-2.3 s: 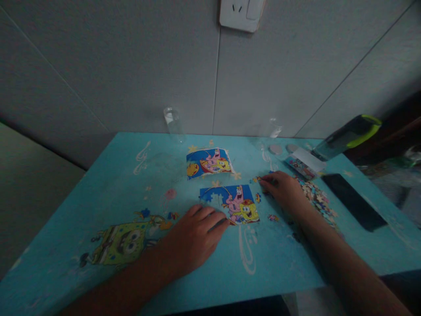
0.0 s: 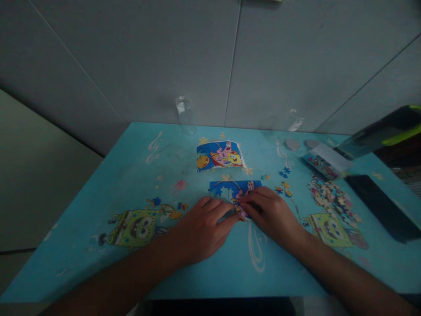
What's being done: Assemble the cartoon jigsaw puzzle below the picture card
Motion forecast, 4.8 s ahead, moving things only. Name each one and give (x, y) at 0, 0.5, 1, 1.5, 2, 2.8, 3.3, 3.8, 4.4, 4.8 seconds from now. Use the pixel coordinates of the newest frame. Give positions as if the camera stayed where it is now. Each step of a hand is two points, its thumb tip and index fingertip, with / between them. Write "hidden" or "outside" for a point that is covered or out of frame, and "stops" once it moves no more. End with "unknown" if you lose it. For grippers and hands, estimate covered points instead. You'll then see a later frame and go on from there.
multicolored jigsaw piece: (236, 203) (236, 204) (237, 203) (236, 204) (237, 205) (253, 192) (254, 195) (255, 199) (252, 194) (253, 192)
left hand: (229, 229)/(244, 217) (230, 228)/(243, 217) (228, 228)/(242, 217) (229, 228)/(241, 218) (227, 229)/(242, 217) (227, 229)/(243, 217) (231, 232)/(244, 219) (234, 226)/(242, 219) (232, 230)/(237, 226) (226, 223)/(232, 219)
right hand: (243, 204)/(240, 204) (245, 203)/(242, 204) (244, 206)/(238, 204) (243, 211)/(235, 203) (242, 210)/(238, 209) (259, 194)/(254, 189) (260, 197)/(255, 194) (264, 210)/(259, 207) (261, 195)/(259, 194) (259, 194)/(255, 192)

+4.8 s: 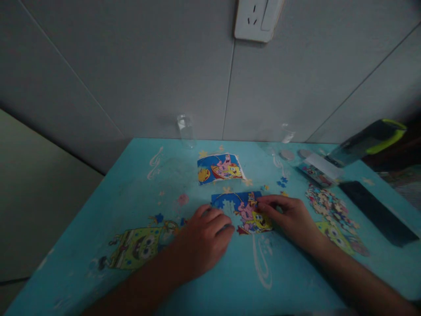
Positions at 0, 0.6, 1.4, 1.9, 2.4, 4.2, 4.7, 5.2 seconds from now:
multicolored jigsaw piece: (255, 205) (254, 206) (252, 208) (242, 230) (234, 255) stops
blue jigsaw piece: (281, 183) (281, 183) (281, 183) (281, 183) (281, 183) hidden (279, 183) (265, 195)
left hand: (230, 237)/(236, 233) (207, 205)/(213, 202) (196, 198)/(203, 194) (197, 200)/(204, 196) (200, 203)/(207, 200) unknown
right hand: (260, 205)/(256, 203) (260, 208)/(254, 205) (260, 212)/(253, 208) (253, 237)/(242, 234) (248, 258)/(235, 259) (281, 193)/(274, 189) (282, 188)/(280, 184) (265, 197)/(262, 196)

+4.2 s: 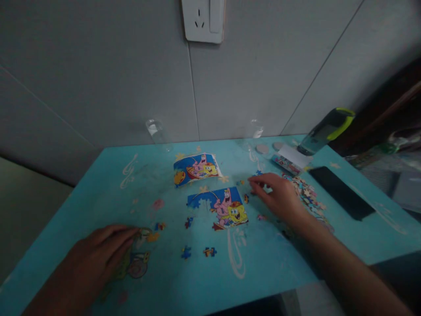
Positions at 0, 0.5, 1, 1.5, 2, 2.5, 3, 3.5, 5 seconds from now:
blue jigsaw piece: hidden (257, 176) (238, 189) (205, 200) (203, 204) (202, 203) (204, 203) (203, 202) (208, 197)
right hand: (253, 185)/(248, 182) (259, 180)/(258, 177) (238, 191)/(238, 190) (208, 199)/(207, 202) (210, 208)/(205, 207) (208, 207)/(203, 205) (209, 205)/(207, 203) (208, 208)/(206, 211) (257, 170)/(259, 170)

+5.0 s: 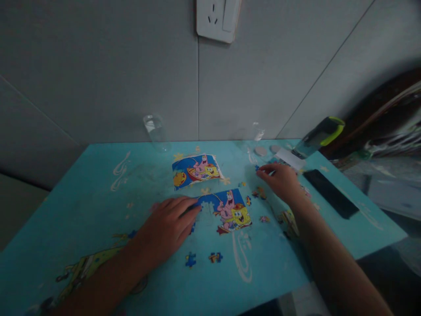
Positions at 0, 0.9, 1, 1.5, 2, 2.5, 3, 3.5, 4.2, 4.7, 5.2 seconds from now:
blue jigsaw piece: (257, 169) (252, 180) stops
blue jigsaw piece: hidden (259, 173) (259, 175) (260, 175) (242, 185) (215, 199) (212, 200) (205, 205) stops
right hand: (258, 173)/(258, 173) (261, 176)/(259, 174) (261, 177)/(260, 175) (262, 176)/(262, 175) (265, 172)/(264, 173) (220, 199)/(217, 197) (215, 204)/(211, 203) (210, 210)/(207, 205) stops

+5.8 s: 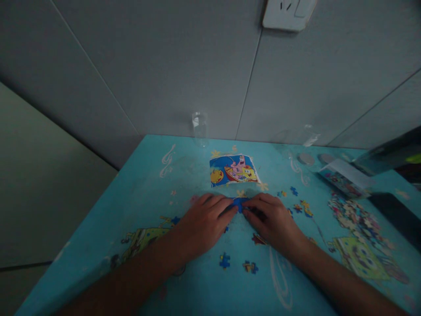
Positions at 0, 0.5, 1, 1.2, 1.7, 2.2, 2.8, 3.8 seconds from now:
blue jigsaw piece: (240, 207) (240, 208) (240, 209) (240, 210) (241, 210) (241, 210) (242, 211) (238, 220)
left hand: (229, 222)/(239, 209) (231, 219)/(239, 206) (221, 207)/(234, 199) (219, 206)/(232, 201) (224, 213)/(230, 206) (221, 211)/(226, 206) (206, 195)/(213, 190) (191, 181)/(199, 176)
right hand: (246, 211)/(242, 208) (246, 212)/(243, 210) (247, 213)/(243, 210) (246, 213)/(243, 211) (247, 213)/(243, 211) (248, 213)/(245, 211) (249, 214)/(246, 211) (246, 224)/(242, 220)

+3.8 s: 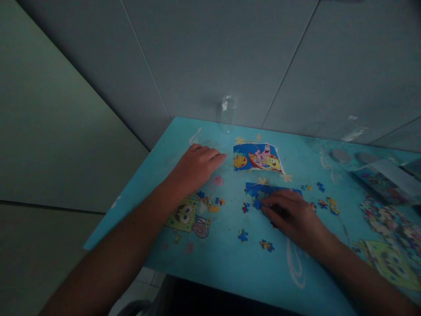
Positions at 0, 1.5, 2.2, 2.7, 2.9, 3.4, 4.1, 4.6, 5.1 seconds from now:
blue jigsaw piece: (258, 204) (253, 219) (251, 229) stops
blue and yellow jigsaw piece: (307, 187) (307, 187) (307, 187) (304, 187) (305, 187) (306, 188) (258, 203) (259, 206) (258, 208)
left hand: (217, 162)/(224, 159) (220, 171)/(225, 165) (224, 181)/(233, 178) (242, 208)/(247, 209) (242, 210)/(246, 212) (241, 204)/(249, 205) (249, 221)/(258, 212) (248, 221)/(256, 209) (244, 226)/(258, 211)
right hand: (266, 208)/(262, 205) (259, 224)/(255, 221) (269, 221)/(262, 219) (310, 187)/(301, 182) (311, 188)/(304, 186) (311, 189)/(312, 193) (266, 204)/(266, 208) (265, 210)/(260, 209) (263, 212)/(259, 207)

